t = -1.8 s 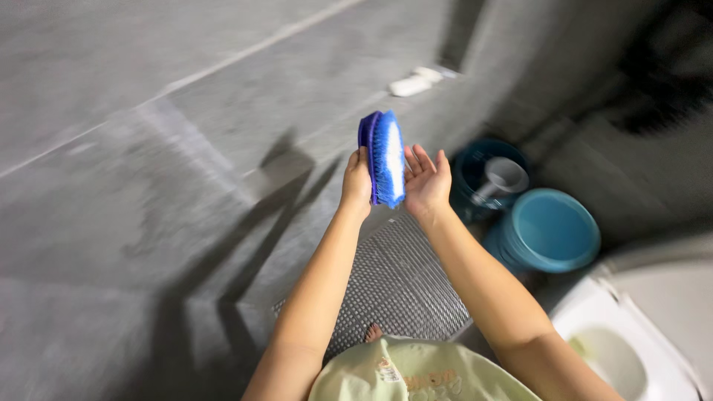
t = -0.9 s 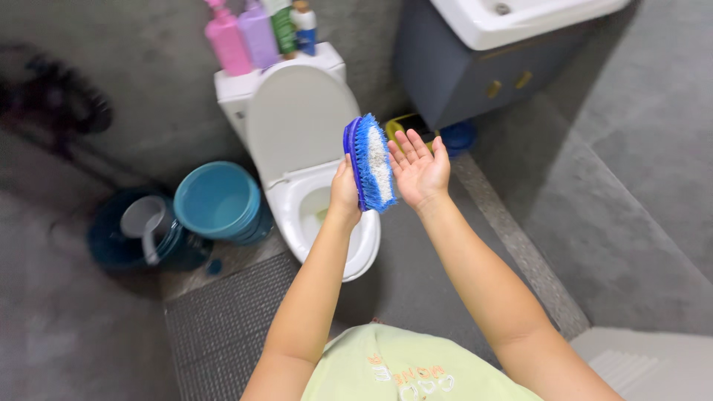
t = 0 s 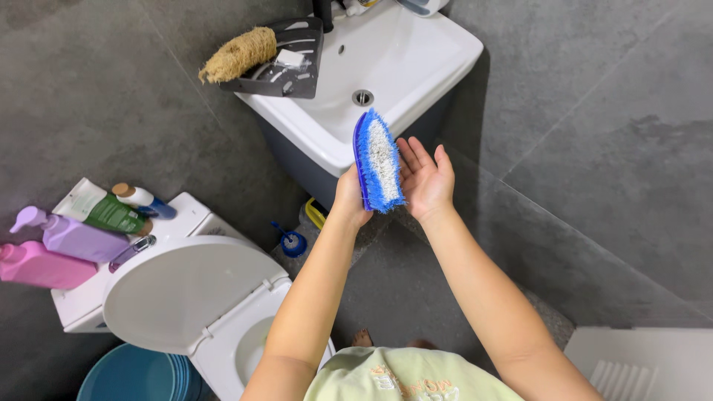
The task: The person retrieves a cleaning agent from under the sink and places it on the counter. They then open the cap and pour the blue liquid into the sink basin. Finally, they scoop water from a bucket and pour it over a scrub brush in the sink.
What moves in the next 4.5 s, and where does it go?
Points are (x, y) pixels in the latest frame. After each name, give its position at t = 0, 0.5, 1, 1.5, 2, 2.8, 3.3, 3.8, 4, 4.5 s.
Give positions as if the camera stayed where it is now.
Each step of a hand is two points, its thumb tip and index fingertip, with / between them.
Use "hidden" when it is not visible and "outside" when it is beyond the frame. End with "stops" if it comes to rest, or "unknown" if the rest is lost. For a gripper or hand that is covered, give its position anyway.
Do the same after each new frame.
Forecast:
blue scrub brush: (378, 160) (383, 59) (405, 62) (385, 76) stops
gray corner shelf tray: (281, 62) (281, 62) (281, 62) (281, 62) (281, 62) (283, 68) (282, 67) (216, 128) (192, 153) (198, 184)
tan loofah: (238, 55) (238, 55) (238, 55) (238, 55) (238, 55) (235, 56) (228, 57) (150, 129) (126, 159) (139, 196)
left hand: (363, 155)/(383, 153) (369, 42)/(369, 53) (410, 61)/(394, 54) (378, 64)/(369, 59) (293, 54)/(274, 49) (251, 75)/(226, 87) (242, 79)/(220, 94) (173, 210)/(162, 227) (171, 237)/(168, 263) (192, 261)/(191, 266)
right hand: (441, 146)/(409, 138) (440, 41)/(415, 45) (414, 10)/(410, 11) (385, 27)/(381, 29) (337, 52)/(334, 65) (311, 55)/(306, 64) (312, 54)/(304, 62) (247, 116)/(242, 123) (227, 140)/(224, 147) (231, 173)/(227, 180)

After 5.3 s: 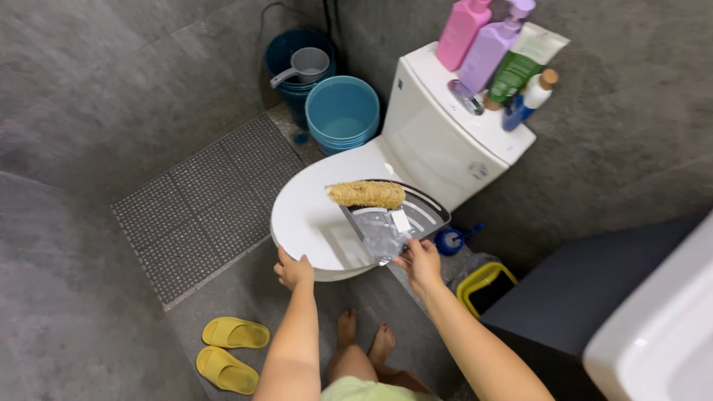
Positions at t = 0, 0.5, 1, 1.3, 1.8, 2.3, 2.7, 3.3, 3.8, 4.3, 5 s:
gray corner shelf tray: (392, 219) (365, 230) (356, 227) (354, 222) stops
tan loofah: (367, 194) (341, 213) (333, 212) (331, 206) stops
white toilet lid: (332, 217) (349, 219) stops
dark gray cabinet door with gold handle: (560, 385) (560, 385) (560, 385) (560, 385) (560, 385) (560, 385) (560, 385) (560, 385) outside (582, 397) outside
left hand: (304, 259)/(279, 248) (302, 263)/(274, 264) (307, 257)/(285, 253) (335, 243)/(330, 238) (321, 240)/(327, 241) (388, 257)/(403, 261) (476, 330)/(490, 335) outside outside outside outside
right hand: (409, 239)/(409, 241) (378, 240)/(381, 237) (370, 237)/(379, 237) (368, 233)/(375, 232) (370, 229)/(376, 231) (453, 293)/(438, 289) (537, 399)/(511, 375) outside outside outside outside

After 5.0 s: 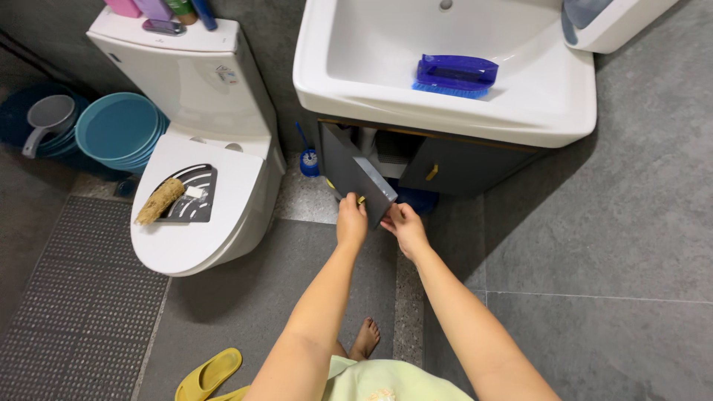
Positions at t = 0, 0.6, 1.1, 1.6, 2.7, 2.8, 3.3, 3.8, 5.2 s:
dark gray cabinet door with gold handle: (355, 175) (308, 169) (306, 179) stops
white Tuff cleaner bottle with blue cap: hidden hidden hidden hidden (368, 197) (371, 203) (370, 167) (309, 153) (348, 142)
left hand: (361, 205)/(356, 197) (286, 203)/(287, 193) (325, 200)/(338, 197) (323, 175)/(339, 171) (344, 191)/(344, 183) (356, 193)/(350, 180) (379, 205)/(363, 148) (287, 147)/(322, 140) (332, 128)/(356, 130)
right hand: (394, 205)/(386, 211) (296, 221)/(298, 220) (378, 174)/(366, 174) (345, 133)/(355, 127) (367, 199)/(386, 177) (372, 207)/(389, 183) (376, 175)/(391, 152) (286, 208)/(299, 181) (408, 158)/(410, 158)

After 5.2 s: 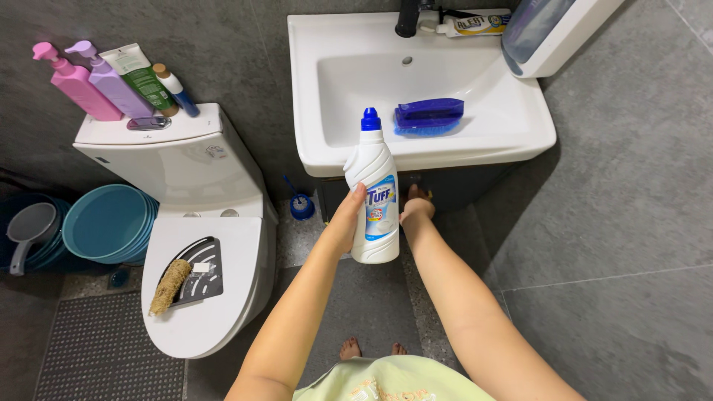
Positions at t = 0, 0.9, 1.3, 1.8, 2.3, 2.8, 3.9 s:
white Tuff cleaner bottle with blue cap: (373, 192) (355, 178) (383, 149) (383, 79) (350, 65) (324, 32) (384, 82)
left hand: (361, 185)/(375, 178) (335, 169)/(364, 173) (365, 142)/(394, 142) (378, 73)/(388, 68) (365, 62)/(344, 39) (329, 25)/(307, 2) (389, 65)/(361, 55)
right hand: (413, 186)/(414, 185) (406, 182)/(406, 184) (429, 165)/(421, 174) (407, 87)/(409, 63) (369, 71)/(373, 46) (337, 41)/(340, 12) (413, 100)/(412, 75)

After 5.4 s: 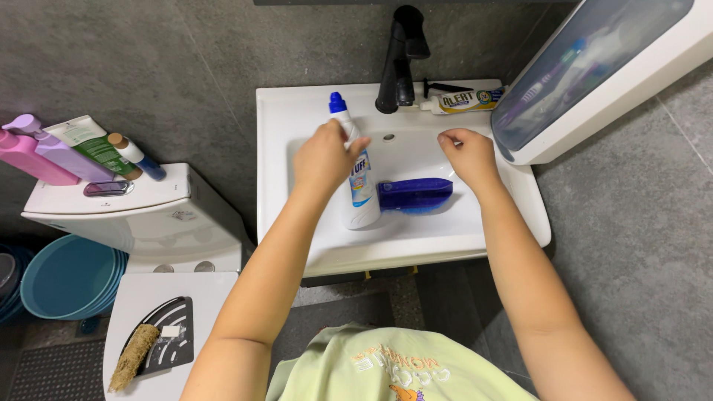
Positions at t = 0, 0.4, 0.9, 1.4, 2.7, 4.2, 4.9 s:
white Tuff cleaner bottle with blue cap: (354, 167) (338, 156) stops
translucent toothbrush holder door with cup: (579, 76) (584, 76) (584, 71) (580, 70) (541, 90) stops
yellow and white toothpaste tube: (462, 101) (462, 101) (462, 101) (462, 101) (470, 104) (498, 166) (524, 183)
left hand: (367, 142)/(341, 139) (516, 131)/(518, 104) (487, 128)/(490, 105) (542, 105)/(529, 75) (453, 114)/(456, 87) (495, 126)/(500, 114) (530, 124)/(531, 88)
right hand: (441, 137)/(443, 136) (535, 135)/(548, 132) (523, 138)/(558, 124) (565, 131)/(620, 110) (456, 132)/(457, 118) (517, 151)/(537, 147) (539, 169)/(562, 168)

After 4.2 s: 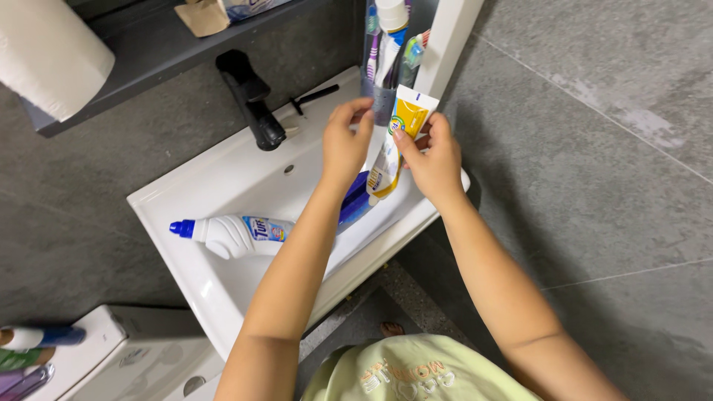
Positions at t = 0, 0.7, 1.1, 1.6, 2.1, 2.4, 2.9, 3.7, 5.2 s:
yellow and white toothpaste tube: (398, 143) (428, 142) (458, 71) (417, 26) (412, 20) (408, 24) (425, 25) (398, 88) (449, 37)
left hand: (370, 116)/(368, 103) (398, 98)/(378, 69) (378, 95)/(372, 66) (379, 103)/(380, 78) (397, 98)/(344, 59) (389, 91)/(374, 59) (390, 79)/(382, 61) (347, 83)/(347, 76) (391, 77)/(346, 37)
right hand: (396, 133)/(413, 119) (425, 136)/(444, 125) (455, 75)/(522, 26) (418, 22)/outside (400, 23)/outside (394, 24)/outside (412, 21)/outside (429, 92)/(462, 77) (441, 39)/(464, 23)

